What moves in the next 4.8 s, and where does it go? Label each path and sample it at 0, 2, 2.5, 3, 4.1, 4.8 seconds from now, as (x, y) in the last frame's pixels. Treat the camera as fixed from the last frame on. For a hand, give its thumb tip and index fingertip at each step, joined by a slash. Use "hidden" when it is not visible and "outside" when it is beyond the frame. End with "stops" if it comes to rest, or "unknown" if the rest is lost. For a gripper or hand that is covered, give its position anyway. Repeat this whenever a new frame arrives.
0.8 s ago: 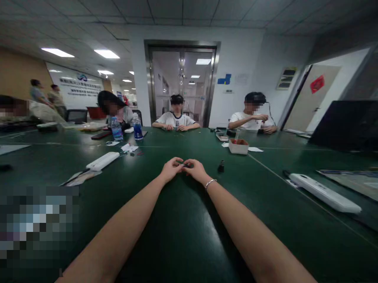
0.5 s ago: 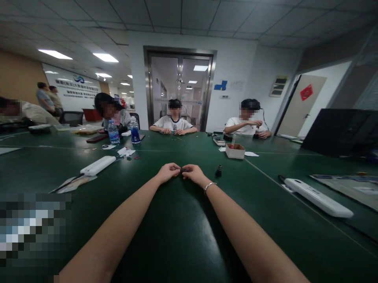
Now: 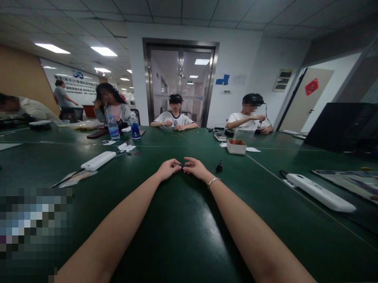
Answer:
black knob-shaped mount base: (219, 167) (287, 200) hidden hidden (325, 223) (325, 223)
right hand: (185, 168)/(183, 159) (283, 191)/(286, 187) unknown

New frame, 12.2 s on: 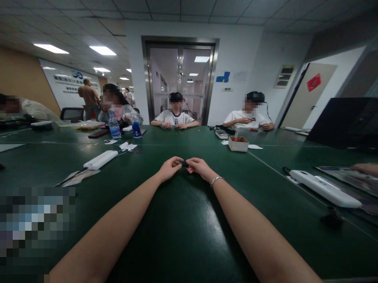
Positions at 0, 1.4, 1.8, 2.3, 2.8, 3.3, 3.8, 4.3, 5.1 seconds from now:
right hand: (186, 162)/(187, 163) (186, 163)/(187, 161) (186, 162)/(187, 161) (186, 162)/(188, 159) (186, 164)/(187, 161) (186, 162)/(187, 162) (187, 170)/(186, 163) stops

